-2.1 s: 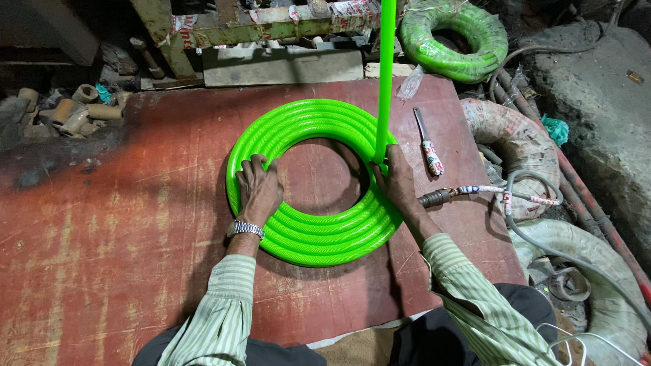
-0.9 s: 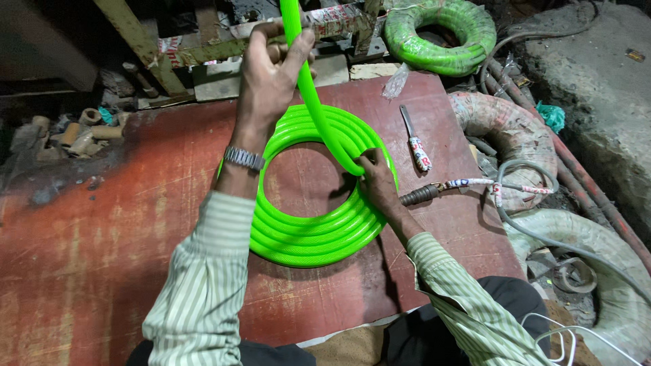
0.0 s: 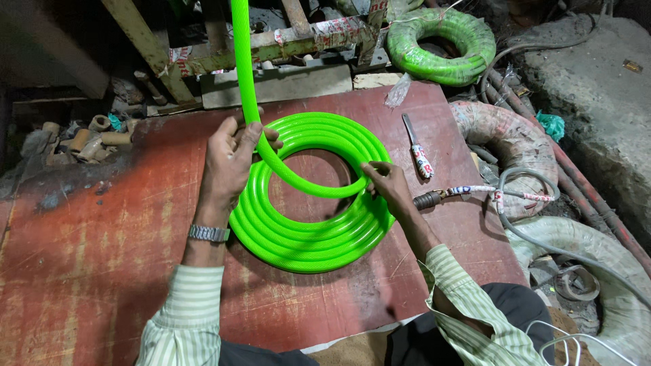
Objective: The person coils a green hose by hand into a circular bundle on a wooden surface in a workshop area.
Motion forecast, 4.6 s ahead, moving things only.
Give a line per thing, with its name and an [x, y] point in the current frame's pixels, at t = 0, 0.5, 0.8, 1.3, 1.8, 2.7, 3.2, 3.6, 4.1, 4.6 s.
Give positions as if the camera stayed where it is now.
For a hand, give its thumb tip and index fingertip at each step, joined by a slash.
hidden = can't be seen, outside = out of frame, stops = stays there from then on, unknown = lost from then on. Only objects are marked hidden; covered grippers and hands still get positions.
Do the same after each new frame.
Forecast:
bright green hose coil: [311, 192] [313, 193] [311, 193] [307, 193] [305, 193] [307, 193] [307, 192] [302, 191] stops
left hand: [258, 123]/[261, 115] [252, 155]/[257, 142] [256, 162]/[260, 151] [256, 168]/[259, 153] [254, 178]/[259, 177] [255, 174]/[239, 159] [264, 185]/[251, 160] [271, 185]/[278, 157] [265, 191]/[262, 164] [265, 191]/[250, 165]
right hand: [363, 164]/[370, 164] [359, 166]/[372, 161] [359, 170]/[376, 163] [358, 179]/[374, 167] [360, 185]/[373, 168] [356, 188]/[368, 171] [355, 187]/[367, 170] [306, 154]/[312, 141] outside [345, 2]/[355, 3]

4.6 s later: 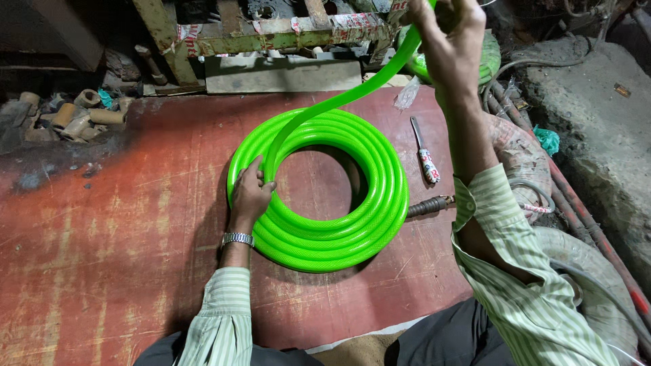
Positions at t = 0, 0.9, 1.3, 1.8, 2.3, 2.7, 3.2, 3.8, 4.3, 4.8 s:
bright green hose coil: [318, 189] [319, 189] [319, 190] [319, 190] [319, 190] [319, 190] [320, 190] [319, 190] [329, 193] [331, 197]
left hand: [274, 184]/[260, 156] [272, 184]/[272, 164] [273, 184]/[271, 166] [275, 183]/[273, 166] [275, 185]/[274, 171] [276, 184]/[275, 171] [275, 182]/[273, 170] [317, 120]/[310, 114] [387, 17]/[373, 3] [312, 70]/[302, 50]
right hand: outside [396, 75]/[408, 69] [392, 96]/[404, 80] [386, 115]/[398, 101] [386, 132]/[398, 122] [383, 146]/[398, 141] [380, 164]/[397, 157] [375, 182]/[381, 176] [379, 194]/[378, 180] [377, 195]/[379, 182]

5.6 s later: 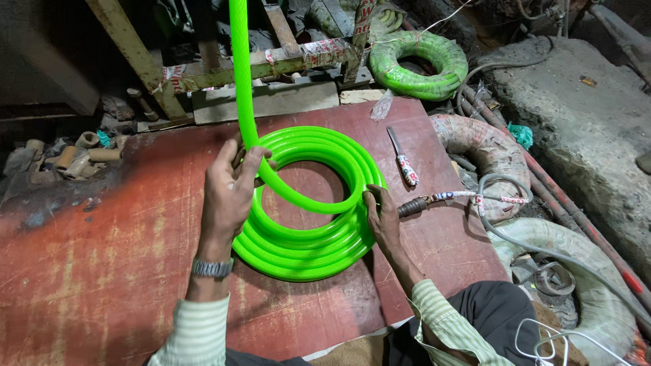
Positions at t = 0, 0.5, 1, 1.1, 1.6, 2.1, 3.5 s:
left hand: [259, 148]/[258, 139] [262, 167]/[260, 150] [265, 188]/[263, 171] [267, 191]/[267, 175] [265, 199]/[264, 185] [257, 208]/[256, 201] [239, 202]/[227, 187]
right hand: [367, 192]/[369, 184] [354, 191]/[369, 177] [357, 194]/[368, 177] [359, 195]/[369, 178] [357, 202]/[366, 186] [351, 211]/[365, 197] [324, 253]/[313, 236]

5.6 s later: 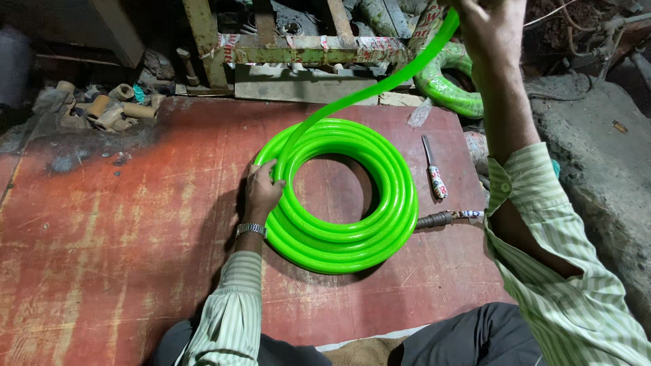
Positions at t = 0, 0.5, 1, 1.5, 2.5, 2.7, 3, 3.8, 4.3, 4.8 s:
left hand: [284, 182]/[274, 159] [281, 182]/[281, 161] [280, 182]/[282, 163] [282, 181]/[282, 164] [278, 179]/[286, 166] [279, 181]/[284, 164] [280, 180]/[284, 165] [282, 185]/[283, 166] [293, 178]/[294, 165] [421, 60]/[401, 52]
right hand: outside [419, 42]/[434, 29] [429, 72]/[437, 61] [415, 100]/[428, 80] [410, 140]/[418, 122] [410, 146]/[419, 132] [408, 156]/[417, 145] [403, 181]/[412, 166] [405, 197]/[412, 181] [410, 212]/[407, 192]

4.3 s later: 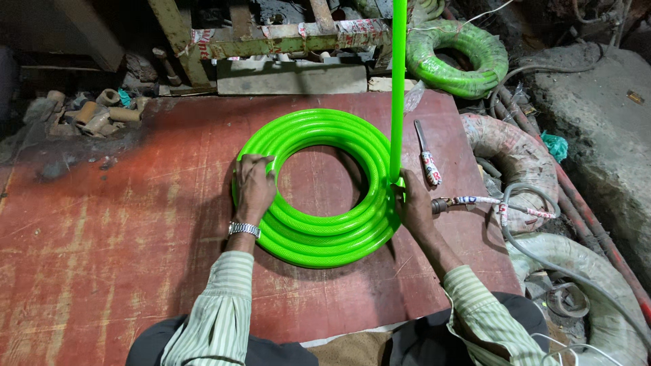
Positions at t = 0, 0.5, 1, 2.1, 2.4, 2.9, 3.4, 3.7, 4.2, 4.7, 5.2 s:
left hand: [273, 173]/[274, 159] [374, 36]/[363, 30] [369, 27]/[363, 20] [313, 111]/[313, 101] [311, 131]/[309, 121] [299, 167]/[299, 149] [290, 180]/[291, 168] [288, 191]/[283, 181] [274, 193]/[270, 180] [270, 186]/[264, 193] [261, 185]/[249, 164]
right hand: [391, 185]/[397, 169] [395, 201]/[390, 180] [396, 196]/[391, 184] [392, 205]/[391, 194] [397, 207]/[392, 196] [399, 209]/[390, 197] [386, 203]/[388, 196] [386, 205]/[389, 197] [372, 217]/[384, 201] [369, 218]/[379, 200] [346, 252]/[337, 241]

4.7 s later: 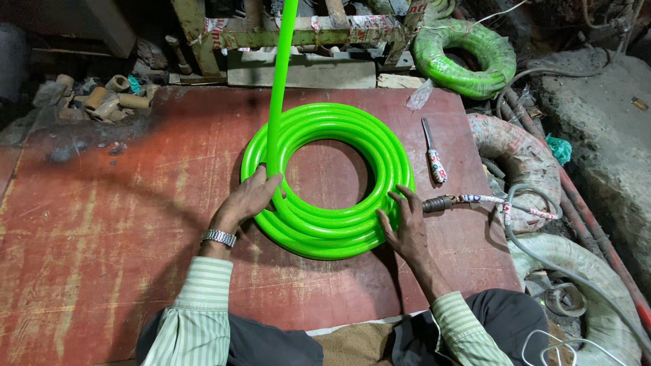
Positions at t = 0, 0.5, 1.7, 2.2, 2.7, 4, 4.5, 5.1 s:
left hand: [284, 175]/[276, 182] [274, 174]/[262, 153] [260, 168]/[245, 145] [268, 168]/[277, 147] [258, 172]/[255, 147] [266, 169]/[266, 155] stops
right hand: [379, 211]/[389, 193] [355, 243]/[347, 232] [335, 245]/[325, 233] [309, 145]/[315, 135] outside [392, 53]/[399, 41] [397, 78]/[401, 65] [400, 100]/[404, 89]

